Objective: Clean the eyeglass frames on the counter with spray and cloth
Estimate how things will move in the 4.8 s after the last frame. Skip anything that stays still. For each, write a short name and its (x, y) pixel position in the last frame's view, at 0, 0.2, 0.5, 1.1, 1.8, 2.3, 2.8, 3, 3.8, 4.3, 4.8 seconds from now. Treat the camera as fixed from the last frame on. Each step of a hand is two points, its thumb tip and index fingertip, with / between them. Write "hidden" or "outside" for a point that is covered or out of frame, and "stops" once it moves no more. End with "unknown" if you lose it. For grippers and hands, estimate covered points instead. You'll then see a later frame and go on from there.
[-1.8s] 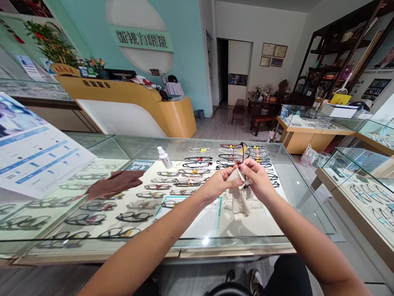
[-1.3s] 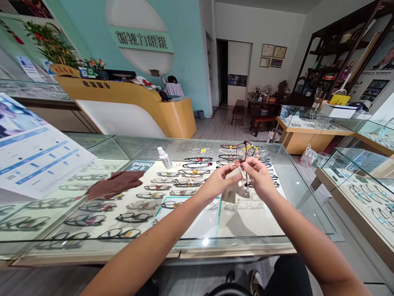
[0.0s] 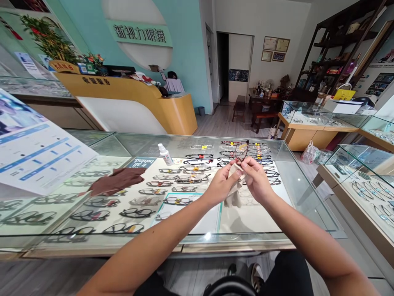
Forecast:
dark red-rimmed eyeglasses: (240, 158) (239, 158) (239, 158) (242, 158) (242, 161) (236, 170) (236, 176) (238, 173) (235, 174) (238, 167) (253, 155)
beige cleaning cloth: (234, 181) (235, 181) (233, 183) (235, 178) (231, 178) (229, 173) (227, 179) (227, 177) (229, 177) (226, 174) (235, 196)
left hand: (246, 170)/(243, 169) (245, 170)/(244, 167) (240, 165)/(240, 169) (244, 169)/(242, 169) (230, 153)/(237, 163) (230, 153)/(231, 162) (234, 160)/(227, 165) (231, 157)/(229, 164) (237, 164)/(230, 162) (225, 150)/(228, 157) (247, 177)/(240, 179)
right hand: (240, 164)/(243, 168) (237, 164)/(241, 166) (239, 163)/(240, 166) (242, 161)/(243, 164) (242, 160)/(245, 164) (232, 172)/(238, 174) (231, 176)/(237, 179) (233, 172)/(239, 176) (232, 172)/(238, 176) (239, 166)/(241, 172) (255, 151)/(257, 158)

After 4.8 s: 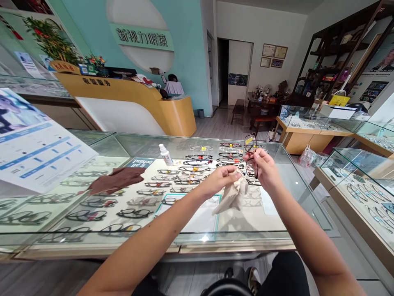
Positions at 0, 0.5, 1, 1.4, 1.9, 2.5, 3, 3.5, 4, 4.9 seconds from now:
dark red-rimmed eyeglasses: (251, 156) (250, 157) (240, 166) (243, 174) (244, 176) (239, 171) (230, 102) (225, 99) (235, 95) (232, 95)
beige cleaning cloth: (233, 194) (242, 204) stops
left hand: (244, 177)/(238, 179) (236, 175)/(231, 176) (223, 153)/(220, 157) (238, 183)/(227, 157) (239, 184)/(227, 163) (235, 177)/(221, 157) (221, 116)/(183, 87) (214, 112)/(182, 92) (220, 104)/(197, 85) (220, 104)/(197, 87)
right hand: (253, 152)/(255, 159) (251, 154)/(252, 160) (242, 167)/(245, 171) (242, 176)/(245, 179) (242, 179)/(245, 182) (255, 162)/(242, 170) (248, 120)/(256, 89) (251, 111)/(255, 95) (254, 109)/(270, 89) (252, 104)/(261, 89)

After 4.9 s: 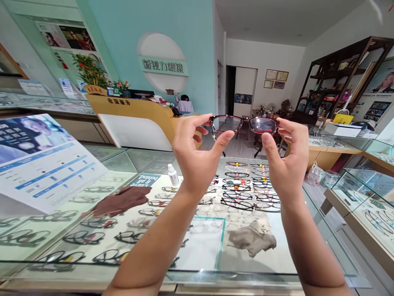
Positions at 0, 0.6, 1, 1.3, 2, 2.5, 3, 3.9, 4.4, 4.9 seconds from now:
dark red-rimmed eyeglasses: (244, 125) (242, 125) (243, 124) (245, 124) (236, 123) (234, 122) (232, 123) (240, 128) stops
left hand: (233, 134)/(212, 117) (235, 134)/(211, 114) (235, 133)/(212, 112) (234, 132)/(213, 112) (234, 136)/(199, 109) (230, 131)/(202, 106) (227, 128)/(198, 109) (240, 136)/(207, 105) (237, 138)/(209, 107) (237, 139)/(212, 108)
right hand: (265, 134)/(273, 120) (261, 135)/(267, 123) (263, 134)/(270, 121) (261, 137)/(274, 119) (260, 136)/(265, 116) (269, 134)/(266, 114) (265, 132)/(260, 124) (277, 132)/(269, 124) (278, 130)/(268, 121) (277, 126)/(268, 127)

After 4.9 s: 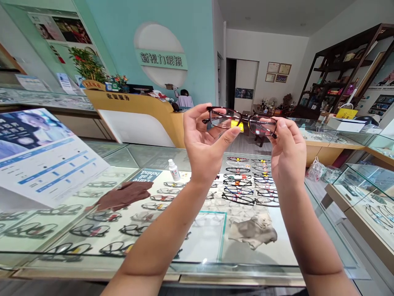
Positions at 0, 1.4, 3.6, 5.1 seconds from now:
dark red-rimmed eyeglasses: (243, 122) (247, 133) (206, 166) (207, 165)
left hand: (239, 132)/(212, 101) (238, 123)/(244, 128) unknown
right hand: (280, 119)/(270, 121) (240, 144)/(237, 119) (209, 170)/(210, 165) (258, 172)/(260, 172)

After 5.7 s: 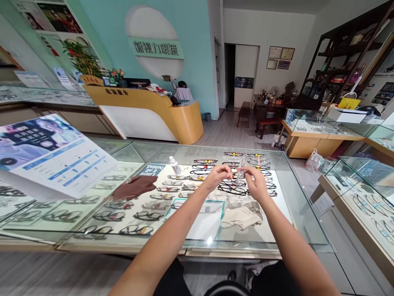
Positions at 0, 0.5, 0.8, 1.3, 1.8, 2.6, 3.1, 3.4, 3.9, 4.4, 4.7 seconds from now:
clear-framed eyeglasses: (241, 169) (236, 172) (236, 172) (236, 171) (239, 171) (236, 172) (236, 170) (243, 172) (251, 166) (266, 162) (266, 161)
left hand: (230, 174)/(227, 174) (226, 174)/(223, 173) (230, 173)/(227, 174) (236, 173)/(234, 172) (238, 173)/(235, 174) (229, 162)/(225, 164) (224, 160)/(221, 158) (235, 174)/(237, 173) (239, 176)/(240, 177) (194, 151)/(197, 156) (178, 155)/(169, 154)
right hand: (246, 172)/(238, 171) (242, 178)/(235, 176) (241, 178)/(235, 176) (241, 178)/(234, 175) (240, 172)/(240, 174) (241, 174)/(243, 176) (244, 171)/(246, 174) (248, 169)/(248, 172) (253, 167)/(253, 169) (268, 160)/(266, 162) (267, 161)/(266, 163)

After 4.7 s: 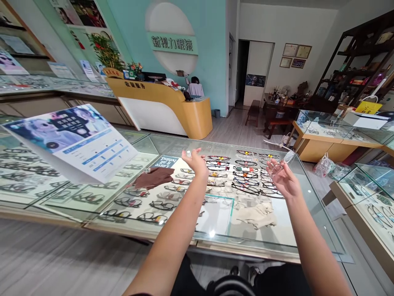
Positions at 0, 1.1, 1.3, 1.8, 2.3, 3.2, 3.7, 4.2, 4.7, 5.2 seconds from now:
clear-framed eyeglasses: (282, 163) (274, 164) (272, 164) (268, 167) (260, 169) (260, 170) (260, 170) (267, 168) (272, 166) (276, 164)
small white spray bottle: (189, 155) (229, 156) (236, 164) (243, 164) (244, 168) (248, 176) (247, 177) (193, 150) (187, 159) (185, 155)
left hand: (194, 150)/(185, 148) (226, 146)/(226, 151) (233, 150)/(235, 159) (249, 167)/(246, 162) (246, 163)/(244, 171) (256, 178)/(247, 178) (256, 180)/(248, 179) (202, 149)/(197, 149) (193, 152)/(190, 154) (189, 155)/(175, 150)
right hand: (284, 163)/(282, 165) (276, 167)/(276, 167) (271, 167)/(271, 170) (266, 169)/(267, 171) (256, 174)/(258, 176) (259, 172)/(260, 175) (260, 171)/(261, 175) (267, 167)/(268, 172) (273, 164)/(270, 166) (278, 161)/(276, 164)

